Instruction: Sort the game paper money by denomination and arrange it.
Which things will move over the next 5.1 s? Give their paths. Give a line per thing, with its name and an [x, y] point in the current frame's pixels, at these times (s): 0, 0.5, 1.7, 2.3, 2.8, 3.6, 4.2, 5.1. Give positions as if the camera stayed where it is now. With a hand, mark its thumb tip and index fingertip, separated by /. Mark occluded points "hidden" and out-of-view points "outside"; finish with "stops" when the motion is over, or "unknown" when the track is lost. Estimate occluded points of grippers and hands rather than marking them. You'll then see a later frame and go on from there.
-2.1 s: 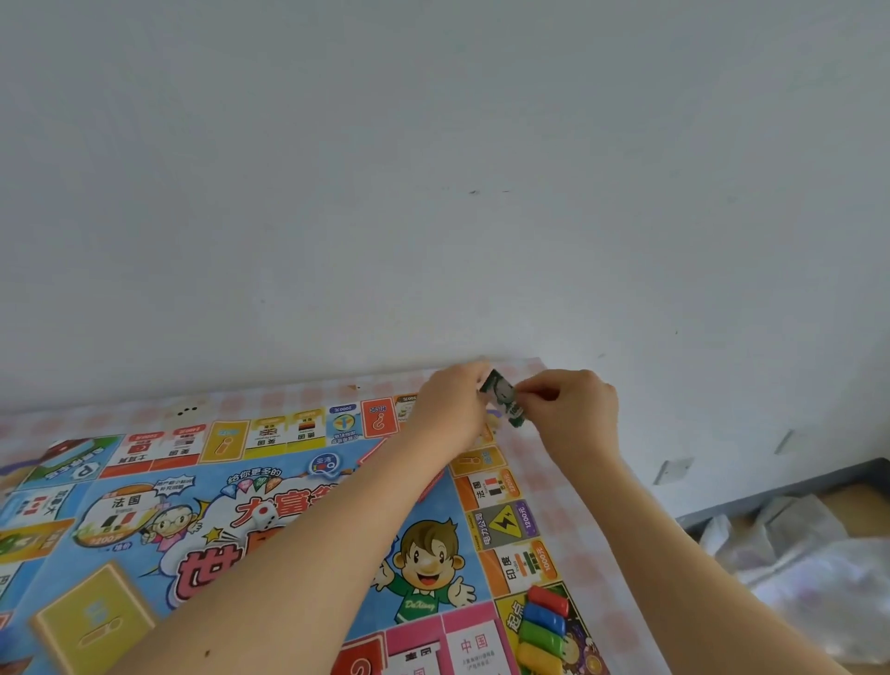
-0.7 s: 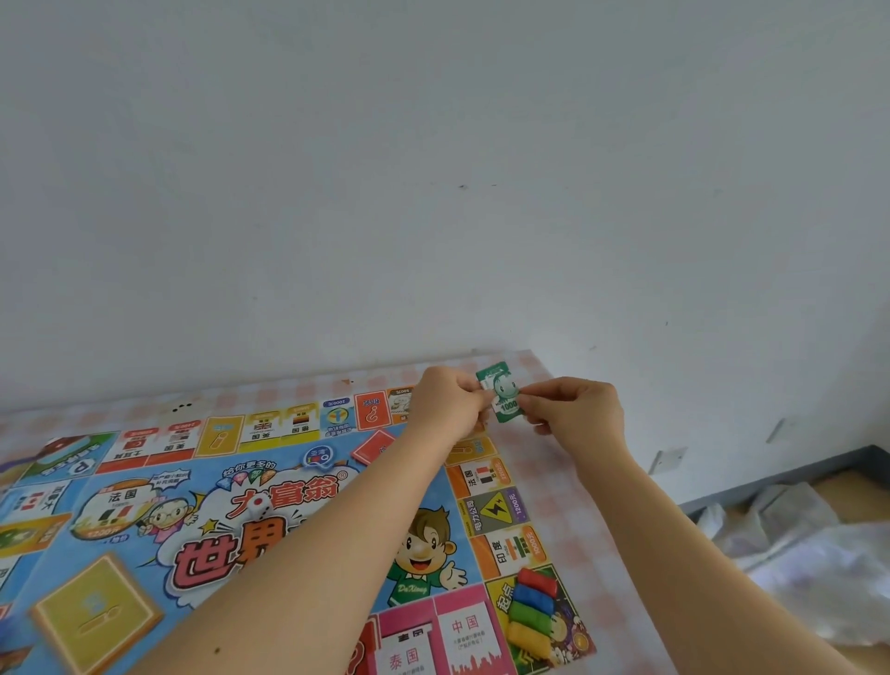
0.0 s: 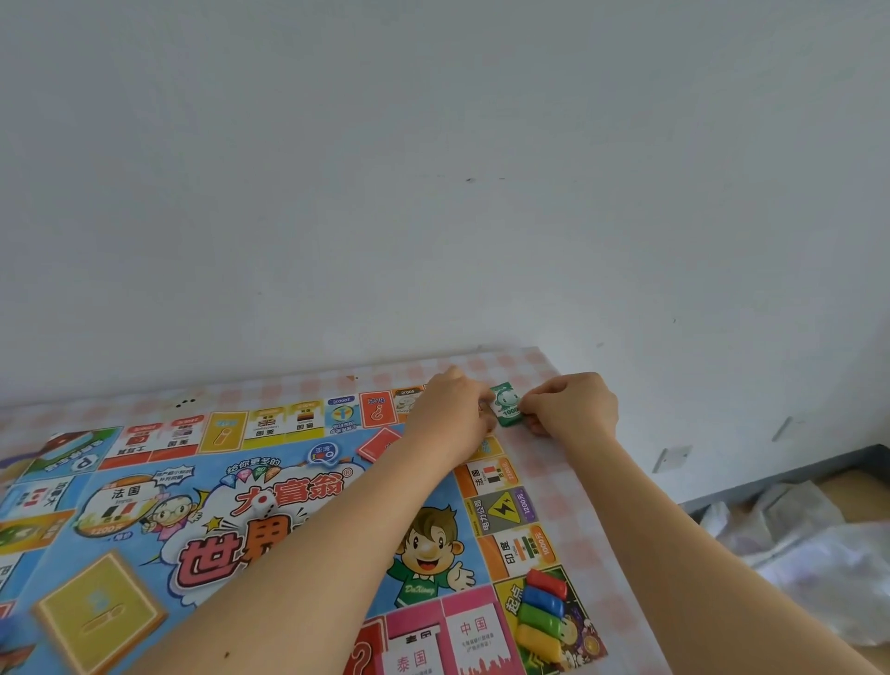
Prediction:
blue 10 paper money stack: hidden outside outside [17, 653] [21, 645] [17, 573] outside [26, 591]
left hand: [495, 410]/[495, 384] [481, 393]/[481, 370] outside outside outside outside outside outside
right hand: [525, 408]/[522, 405] [531, 393]/[519, 397] outside outside outside/[27, 667] [42, 598]/outside outside outside

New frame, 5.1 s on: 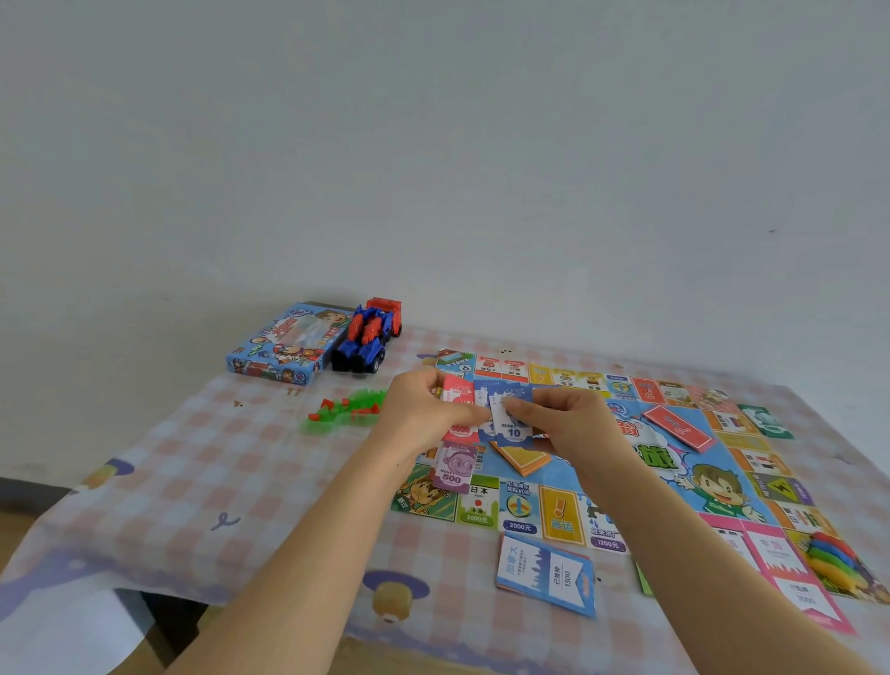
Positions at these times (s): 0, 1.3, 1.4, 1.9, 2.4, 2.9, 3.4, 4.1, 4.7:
blue 10 paper money stack: [503, 413] [522, 410] [521, 410] [516, 407] [546, 413] [597, 426] [610, 439] [609, 447] [607, 447]
pink-red 1000 paper money stack: [459, 411] [453, 458] stops
left hand: [493, 415]/[474, 392] [505, 396]/[501, 404] [503, 401]/[499, 400] [502, 394]/[491, 394] [514, 412]/[510, 401] [578, 425]/[570, 429] [590, 433]/[592, 432] [602, 428]/[597, 436] [596, 432]/[595, 440]
right hand: [504, 399]/[508, 412] [520, 398]/[518, 407] [518, 398]/[517, 406] [516, 401]/[520, 395] [526, 412]/[542, 400] [601, 414]/[600, 442] [629, 445]/[638, 437] [619, 448]/[619, 442] [623, 440]/[612, 430]

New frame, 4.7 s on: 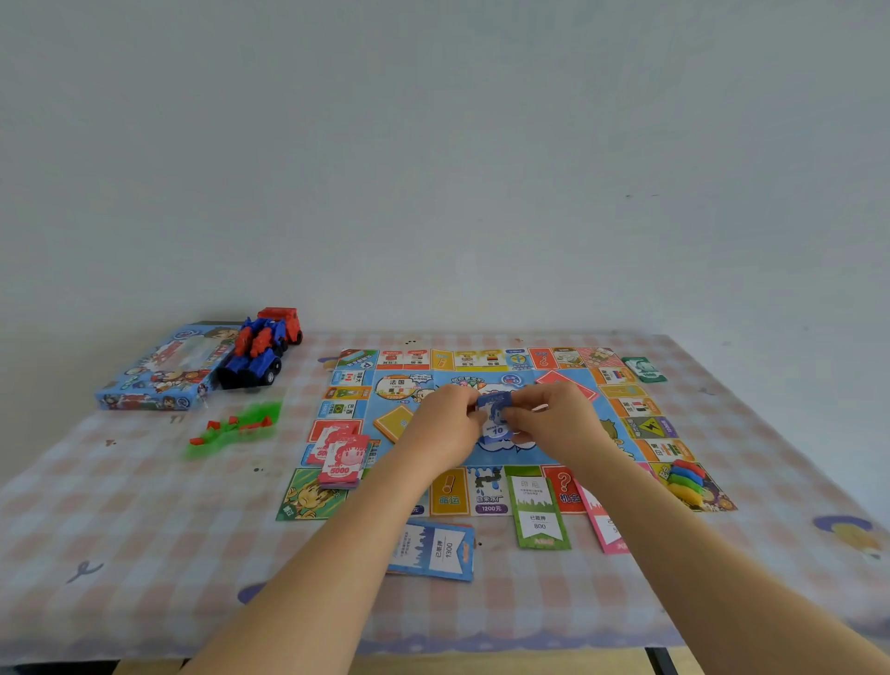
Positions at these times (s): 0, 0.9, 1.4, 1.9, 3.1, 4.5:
blue 10 paper money stack: [494, 418] [491, 414] [495, 394] [593, 377] [674, 394] [666, 400]
left hand: [483, 406]/[485, 413] [481, 394]/[482, 407] [483, 395]/[487, 407] [577, 381]/[575, 387] [655, 393]/[659, 393] [457, 394]/[459, 376]
right hand: [508, 409]/[500, 401] [505, 407]/[498, 418] [516, 394]/[516, 396] [608, 388]/[613, 388] [686, 401]/[686, 401] [504, 397]/[492, 400]

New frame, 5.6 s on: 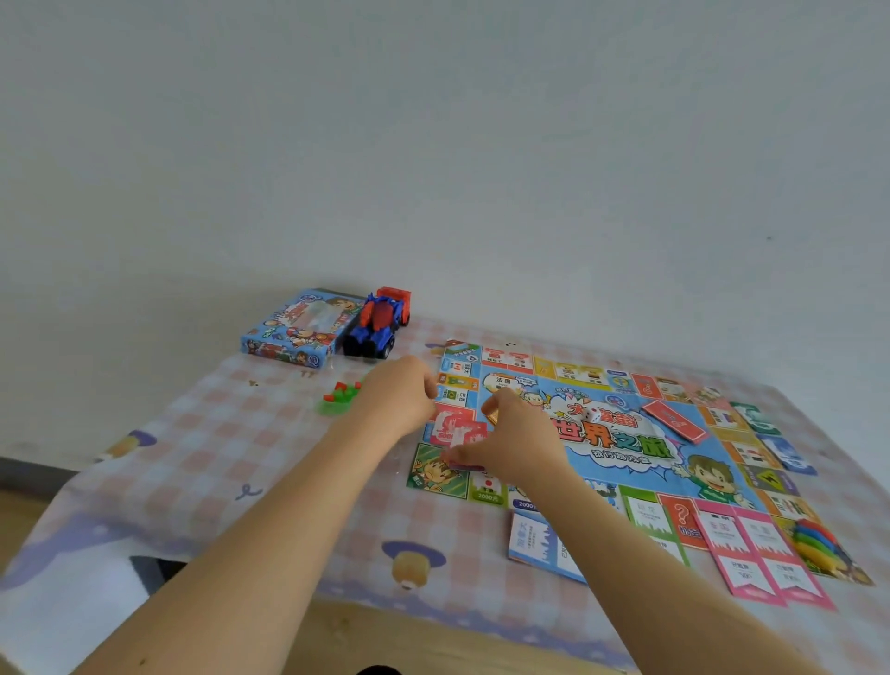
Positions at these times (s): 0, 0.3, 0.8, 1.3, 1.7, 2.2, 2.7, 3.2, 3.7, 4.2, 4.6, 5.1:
pink-red 1000 paper money stack: [459, 436] [471, 438] [481, 433] [467, 437] [476, 439] [491, 419] [446, 379] [439, 374] [440, 370] [519, 415] [531, 460] [532, 453]
left hand: [438, 405]/[436, 390] [462, 432]/[448, 403] [452, 417]/[446, 402] [456, 412]/[450, 401] [459, 398]/[456, 354] [508, 408]/[497, 406] [443, 377]/[423, 336] [437, 371]/[430, 357] [435, 370]/[433, 357] [511, 418]/[513, 400] [528, 455]/[528, 425] [527, 459]/[530, 429]
right hand: [441, 450]/[484, 407] [472, 441]/[482, 404] [499, 423]/[505, 401] [475, 458]/[487, 426] [506, 452]/[506, 432] [512, 412]/[520, 396] [478, 434]/[478, 406] [467, 435]/[471, 406] [489, 398]/[491, 393] [519, 416]/[532, 411] [534, 459]/[536, 439] [534, 460]/[536, 447]

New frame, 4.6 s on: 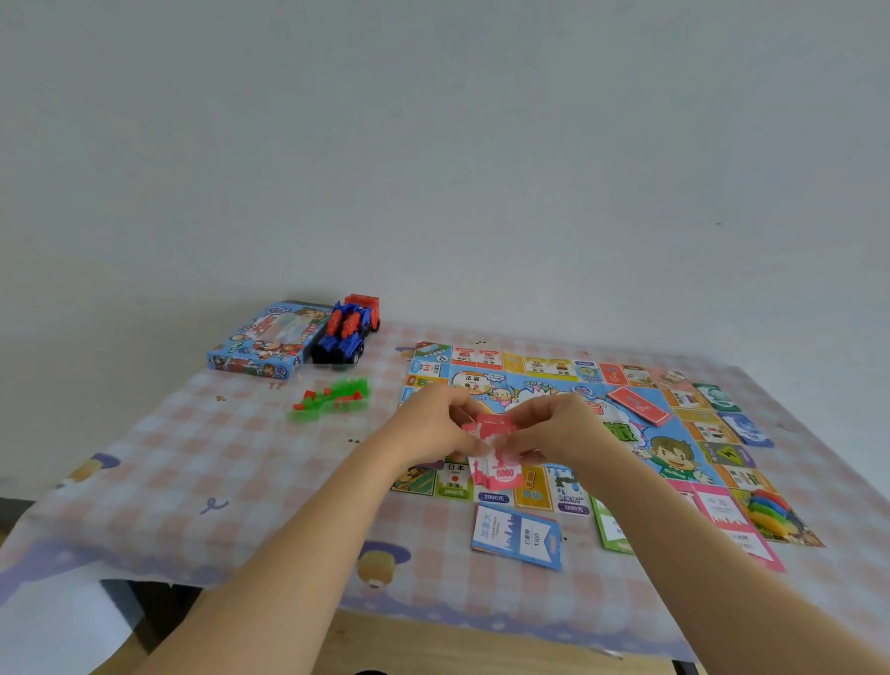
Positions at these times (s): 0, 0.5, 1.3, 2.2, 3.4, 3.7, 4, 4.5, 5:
pink-red 1000 paper money stack: [494, 452] [494, 445] [494, 441] [494, 440] [670, 414] [775, 429] [803, 465] [789, 471] [784, 471]
left hand: [492, 448]/[491, 419] [490, 452]/[492, 423] [487, 439]/[492, 423] [492, 422]/[494, 422] [642, 384]/[642, 385] [734, 405]/[729, 402] [740, 430]/[749, 427] [769, 462]/[771, 457] [746, 427]/[746, 418]
right hand: [497, 451]/[500, 432] [498, 452]/[498, 440] [498, 440]/[504, 429] [500, 438]/[498, 431] [679, 412]/[681, 411] [786, 429]/[792, 433] [814, 466]/[815, 464] [812, 472]/[796, 470] [816, 438]/[789, 436]

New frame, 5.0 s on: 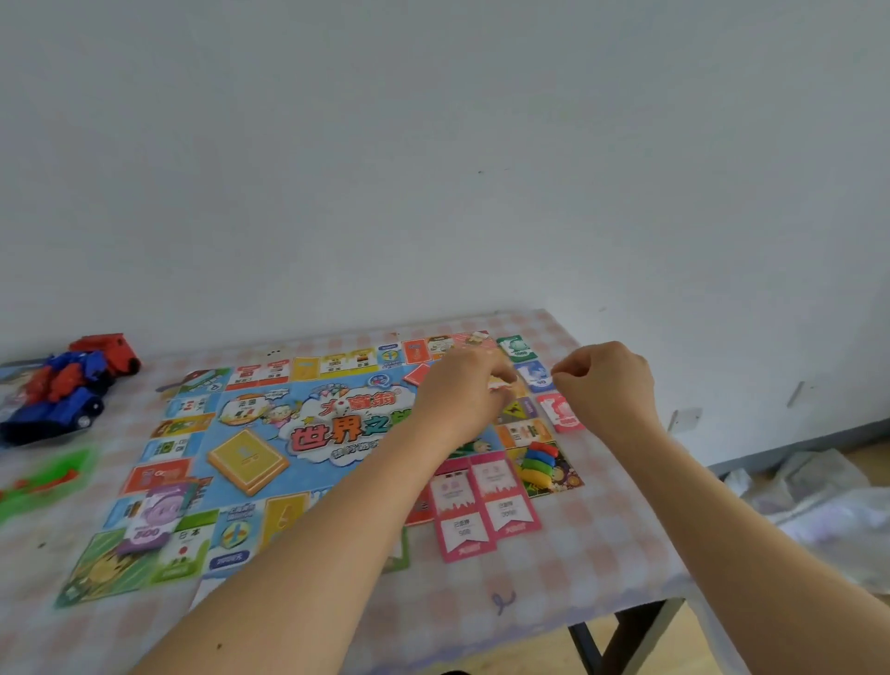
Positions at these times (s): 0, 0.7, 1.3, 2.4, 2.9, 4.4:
purple 500 paper money stack: [156, 518] [156, 518] [159, 517] [206, 464] [223, 458] [213, 492]
teal 100 paper money stack: [195, 494] hidden hidden [196, 479] [195, 490] [168, 519]
left hand: [511, 383]/[516, 372] [182, 451]/[197, 430] [121, 486]/[154, 478] [165, 467]/[172, 449] [179, 465]/[183, 452] [209, 451]/[214, 449]
right hand: [572, 376]/[553, 380] [235, 467]/[215, 472] [131, 520]/[192, 500] [187, 489]/[200, 472] [215, 457]/[215, 475] [224, 479]/[223, 465]

